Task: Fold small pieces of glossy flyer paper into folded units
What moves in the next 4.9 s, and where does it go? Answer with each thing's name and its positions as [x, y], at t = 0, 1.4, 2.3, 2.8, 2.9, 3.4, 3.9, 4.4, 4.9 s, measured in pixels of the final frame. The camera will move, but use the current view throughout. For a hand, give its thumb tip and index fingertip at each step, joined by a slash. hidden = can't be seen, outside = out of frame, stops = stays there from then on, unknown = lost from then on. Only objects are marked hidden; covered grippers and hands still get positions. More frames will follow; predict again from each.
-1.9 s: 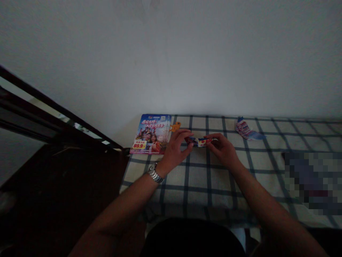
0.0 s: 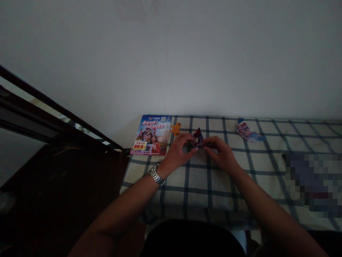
small folded paper unit: [197, 139] [200, 143] [200, 143] [201, 143] [201, 144] [200, 145] [200, 147] [200, 148] hidden
stack of nested folded paper units: [246, 131] [246, 131] [247, 132] [242, 132] [237, 132] [210, 136] [204, 138] [203, 139] [202, 141]
left hand: [197, 150]/[196, 141] [190, 142]/[191, 139] [192, 145]/[193, 140] stops
right hand: [205, 149]/[204, 143] [213, 141]/[213, 137] [248, 140]/[255, 134] [246, 137]/[250, 134] [242, 138]/[245, 135] [218, 141]/[219, 137] [213, 143]/[214, 139] [212, 143]/[213, 139] [211, 146]/[211, 139]

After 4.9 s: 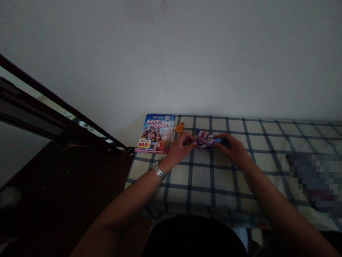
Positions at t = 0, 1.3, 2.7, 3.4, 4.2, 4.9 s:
left hand: [195, 144]/[193, 141] [196, 141]/[196, 135] [195, 142]/[194, 139] [195, 142]/[194, 140] [193, 138]/[192, 137] [202, 153]/[200, 134]
right hand: [215, 145]/[215, 138] [213, 147]/[209, 141] [210, 148]/[207, 139] [210, 147]/[206, 139] [208, 150]/[206, 135] [206, 155]/[205, 138]

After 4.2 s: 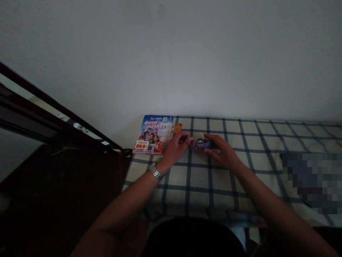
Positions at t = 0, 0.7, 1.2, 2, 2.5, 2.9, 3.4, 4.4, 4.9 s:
stack of nested folded paper units: [199, 144] [201, 145] [201, 147] [201, 147] [201, 147] [201, 147] [203, 146] [246, 133] [255, 131]
left hand: [191, 139]/[190, 138] [200, 154]/[198, 135] [201, 155]/[200, 140] [200, 157]/[200, 141] [200, 156]/[200, 141] [200, 156]/[200, 141] [199, 154]/[202, 140] [196, 151]/[199, 137] [196, 151]/[198, 139]
right hand: [205, 151]/[204, 135] [204, 156]/[203, 138] [204, 155]/[203, 140] [203, 156]/[201, 141] [203, 155]/[203, 144] [203, 155]/[203, 143] [206, 152]/[207, 140] [247, 138]/[253, 136] [253, 136]/[261, 135]

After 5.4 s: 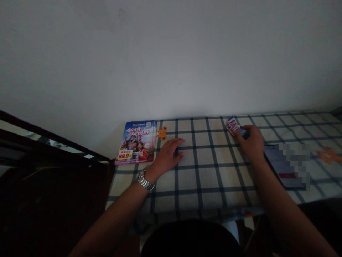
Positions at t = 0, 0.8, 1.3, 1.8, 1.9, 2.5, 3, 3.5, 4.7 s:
glossy flyer sheet: [136, 142] [136, 142] [136, 142] [136, 142] [136, 142] [136, 144] [136, 144] [169, 148] [187, 150]
left hand: [183, 153]/[185, 142] [185, 155]/[187, 148] [185, 156]/[188, 149] [142, 163]/[143, 155] [140, 165]/[141, 157] [140, 164]/[142, 156] [136, 158]/[138, 157] [177, 167]/[180, 165] [183, 173]/[185, 164]
right hand: [236, 132]/[242, 129] [196, 148]/[195, 147] [194, 149]/[193, 148] [194, 149]/[195, 149] [194, 149]/[194, 148] [195, 149]/[195, 149] [194, 149]/[194, 148] [199, 144]/[199, 145] [203, 172]/[196, 161]

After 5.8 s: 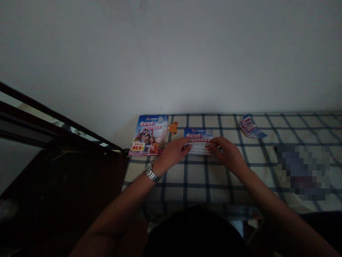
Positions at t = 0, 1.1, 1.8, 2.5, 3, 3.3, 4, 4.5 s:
left hand: [191, 147]/[192, 145] [191, 138]/[193, 129] [191, 140]/[193, 134] stops
right hand: [211, 146]/[210, 145] [208, 137]/[208, 137] [208, 139]/[206, 135] stops

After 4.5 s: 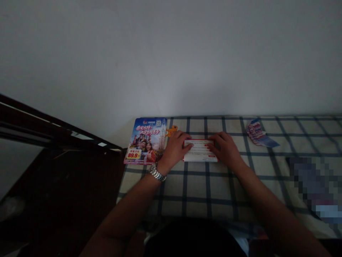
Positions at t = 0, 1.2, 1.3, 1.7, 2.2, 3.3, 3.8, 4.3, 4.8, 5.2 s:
left hand: [192, 144]/[192, 140] [192, 145]/[191, 140] [192, 145]/[191, 140] [191, 144]/[191, 140] [192, 144]/[194, 141] [199, 158]/[201, 146] [199, 157]/[202, 146] stops
right hand: [210, 144]/[208, 140] [210, 143]/[209, 139] [210, 144]/[209, 139] [210, 143]/[208, 139] [210, 144]/[207, 140] [211, 143]/[207, 141] [203, 156]/[199, 146] stops

